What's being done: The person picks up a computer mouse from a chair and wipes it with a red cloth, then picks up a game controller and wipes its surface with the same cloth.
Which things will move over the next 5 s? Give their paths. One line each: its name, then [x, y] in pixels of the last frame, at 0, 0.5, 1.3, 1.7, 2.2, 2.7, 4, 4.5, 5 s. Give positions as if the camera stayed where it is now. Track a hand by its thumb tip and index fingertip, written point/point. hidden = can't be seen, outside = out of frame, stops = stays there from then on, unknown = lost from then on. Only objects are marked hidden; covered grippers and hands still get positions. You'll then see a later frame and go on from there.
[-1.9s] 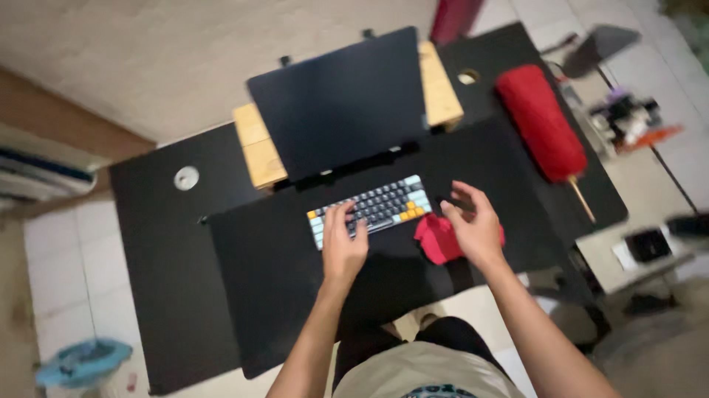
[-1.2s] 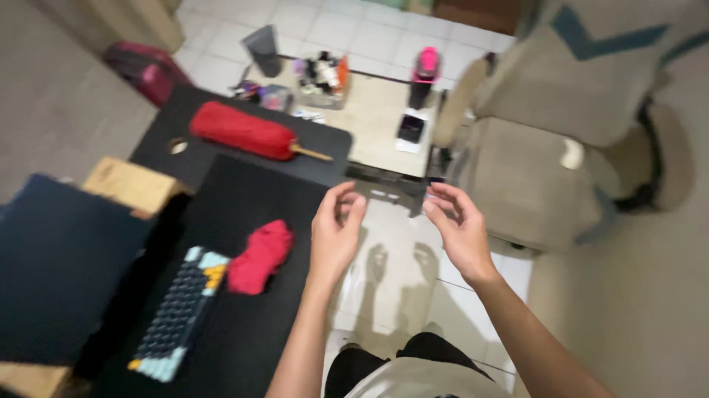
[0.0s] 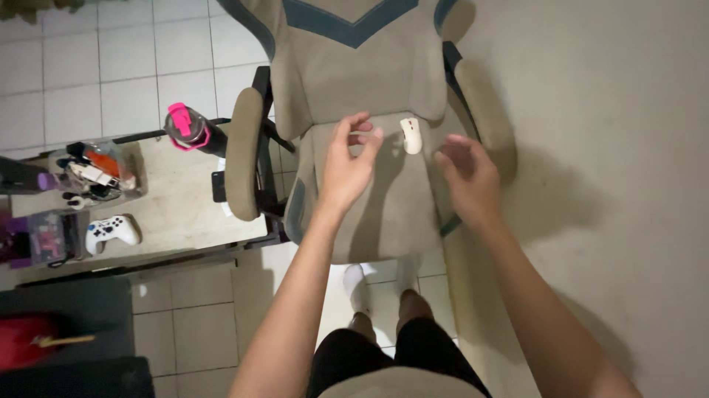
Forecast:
cream computer mouse: [411, 136] [411, 136] [416, 110] [386, 96] [265, 187] outside outside outside outside
left hand: [379, 133]/[367, 116] [403, 121]/[398, 110] [416, 118]/[409, 102] [390, 107]/[378, 85] [282, 222]/[241, 200] outside outside outside outside
right hand: [440, 157]/[448, 141] [430, 121]/[435, 112] [417, 113]/[423, 102] [395, 105]/[398, 80] [293, 216]/[271, 172] outside outside outside outside

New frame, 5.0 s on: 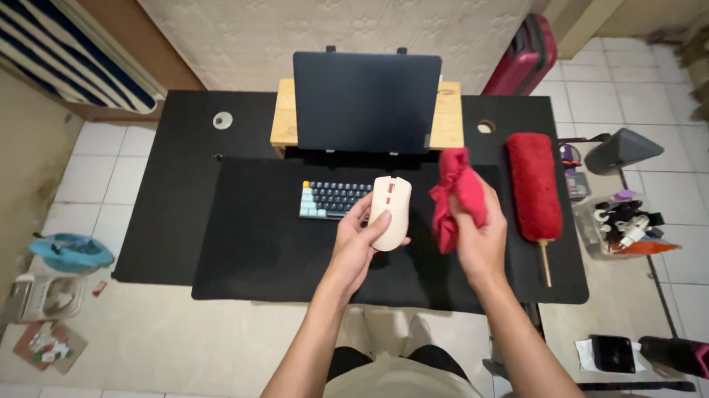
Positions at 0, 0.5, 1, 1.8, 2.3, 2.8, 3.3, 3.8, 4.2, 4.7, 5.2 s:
cream computer mouse: [390, 212] [398, 198] [410, 179] [427, 175] [445, 130] [456, 105] [459, 98] [438, 88] [432, 97] [427, 93] [417, 78]
red cloth: [458, 199] [419, 193] [420, 197] [454, 155] [482, 103] [496, 67] [506, 68] [530, 88] [501, 87] [493, 95] [485, 117]
left hand: [387, 212]/[389, 189] [405, 196]/[405, 161] [395, 186]/[401, 148] [413, 171]/[424, 140] [431, 126]/[441, 79] [440, 105]/[447, 49] [449, 103]/[454, 41] [442, 110]/[411, 41] [445, 121]/[412, 49] [447, 108]/[410, 31] [426, 96]/[380, 23]
right hand: [454, 197]/[463, 173] [427, 228]/[414, 178] [433, 241]/[417, 181] [466, 186]/[462, 123] [489, 138]/[499, 64] [501, 104]/[515, 15] [509, 101]/[529, 16] [529, 122]/[566, 45] [510, 131]/[517, 45] [493, 144]/[507, 61] [494, 163]/[492, 88]

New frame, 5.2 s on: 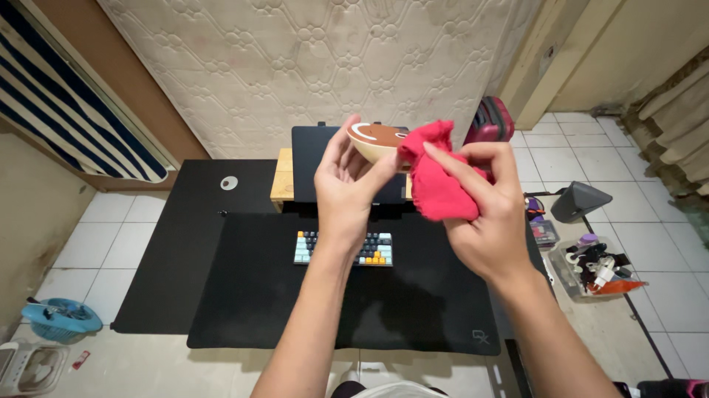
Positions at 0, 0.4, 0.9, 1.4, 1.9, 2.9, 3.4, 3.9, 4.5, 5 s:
cream computer mouse: [387, 147] [390, 160] [384, 153] [389, 152] [385, 161] [378, 182] [376, 193] [381, 209] [385, 207] [395, 220]
red cloth: [440, 174] [427, 179] [409, 183] [416, 170] [409, 176] [400, 198] [397, 207] [401, 217] [430, 215] [424, 211]
left hand: [393, 157]/[360, 115] [376, 151]/[397, 131] [365, 141]/[395, 140] [376, 140]/[398, 125] [377, 149]/[402, 134] [366, 170]/[384, 166] [363, 182]/[382, 175] [373, 196]/[387, 189] [392, 206]/[388, 185] [413, 237]/[384, 180]
right hand: [444, 199]/[432, 149] [432, 201]/[416, 153] [412, 208]/[395, 158] [421, 193]/[405, 144] [413, 200]/[397, 154] [401, 217]/[393, 182] [405, 226]/[389, 188] [406, 234]/[395, 200] [436, 226]/[425, 193] [427, 223]/[416, 193]

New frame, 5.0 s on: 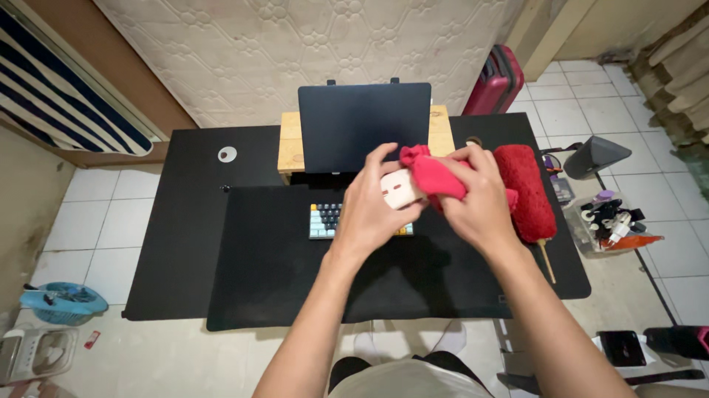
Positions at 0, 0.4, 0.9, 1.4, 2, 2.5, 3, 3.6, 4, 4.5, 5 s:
cream computer mouse: [405, 188] [408, 186] [405, 191] [396, 185] [391, 183] [394, 208] [393, 205] [398, 205] [404, 203] [411, 208] [406, 214]
red cloth: [438, 177] [439, 175] [449, 186] [446, 196] [449, 182] [420, 188] [425, 188] [434, 197] [445, 194] stops
left hand: [425, 205]/[393, 142] [425, 203]/[401, 140] [428, 207]/[406, 144] [417, 199]/[382, 122] [366, 169]/[396, 160] [385, 181]/[409, 169] [375, 180]/[404, 178] [381, 178]/[410, 175] [383, 180]/[413, 182] [394, 173]/[424, 182] [393, 173]/[424, 171]
right hand: [441, 189]/[429, 157] [439, 182]/[429, 152] [433, 183]/[432, 169] [419, 210]/[426, 169] [441, 191]/[452, 146] [406, 207]/[399, 174] [418, 196]/[413, 167] [426, 200]/[426, 171] [441, 181]/[443, 159] [438, 190]/[441, 161] [433, 196]/[438, 167]

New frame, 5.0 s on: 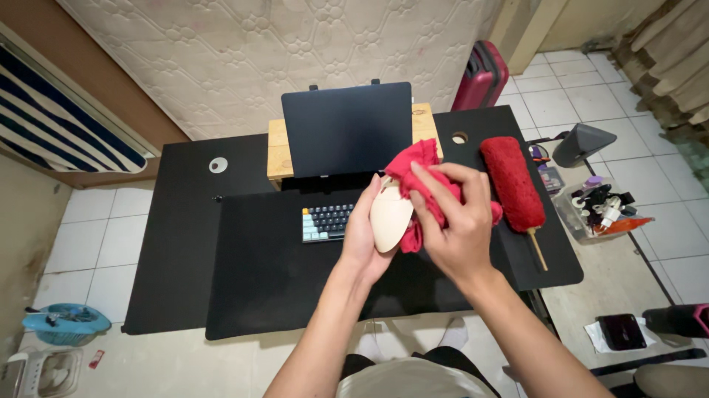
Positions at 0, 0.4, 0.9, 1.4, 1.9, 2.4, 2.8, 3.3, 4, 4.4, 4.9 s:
cream computer mouse: [391, 214] [391, 216] [393, 215] [394, 209] [386, 200] [395, 205] [391, 200] [396, 206] [401, 209] [399, 202] [400, 202]
red cloth: [428, 190] [422, 196] [426, 194] [425, 195] [417, 206] [413, 203] [417, 210] [416, 209] [429, 198] [440, 201] [439, 210]
left hand: [374, 175]/[405, 171] [373, 180]/[390, 172] [376, 177]/[391, 177] [368, 179]/[383, 174] [372, 175]/[376, 150] [388, 187]/[387, 154] [376, 182]/[384, 160] [394, 194]/[393, 162] [396, 186]/[395, 170] [420, 224]/[398, 171] [422, 225]/[404, 177]
right hand: [414, 194]/[416, 166] [410, 201]/[411, 175] [413, 194]/[417, 168] [413, 192]/[416, 172] [408, 213]/[409, 186] [399, 206]/[395, 180] [399, 211]/[397, 187] [406, 208]/[403, 179] [420, 185]/[424, 161] [434, 177]/[436, 159] [437, 178]/[439, 167]

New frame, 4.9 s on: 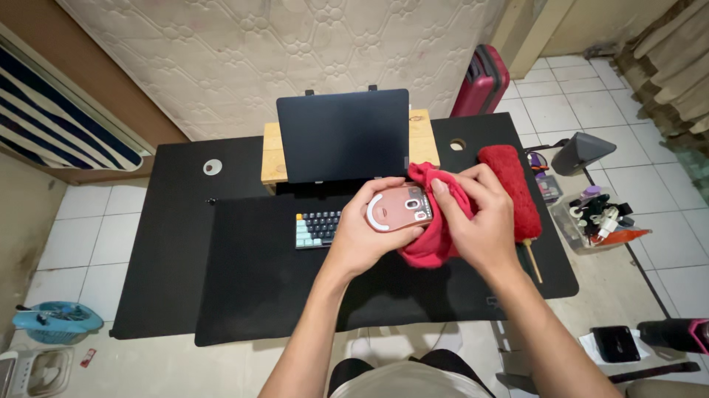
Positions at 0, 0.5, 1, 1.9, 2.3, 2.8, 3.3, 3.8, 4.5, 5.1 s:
cream computer mouse: [399, 208] [387, 190] [385, 185] [395, 193] [405, 204] [400, 211] [343, 242] [346, 256] [411, 240] [435, 224]
red cloth: [438, 217] [418, 221] [414, 214] [413, 207] [427, 207] [424, 216] [393, 281] [395, 286] [390, 277] [390, 277]
left hand: [420, 232]/[403, 183] [385, 188]/[386, 173] [364, 183]/[399, 179] [387, 196]/[400, 167] [403, 201]/[418, 179] [394, 207]/[408, 187] [330, 238]/[345, 225] [339, 254]/[346, 239] [417, 261]/[407, 225] [434, 233]/[422, 214]
right hand: [436, 184]/[438, 174] [426, 208]/[431, 188] [410, 222]/[411, 194] [407, 211]/[407, 182] [423, 200]/[428, 174] [422, 203]/[424, 182] [370, 280]/[373, 269] [363, 301]/[363, 284] [439, 217]/[421, 216] [448, 230]/[442, 219]

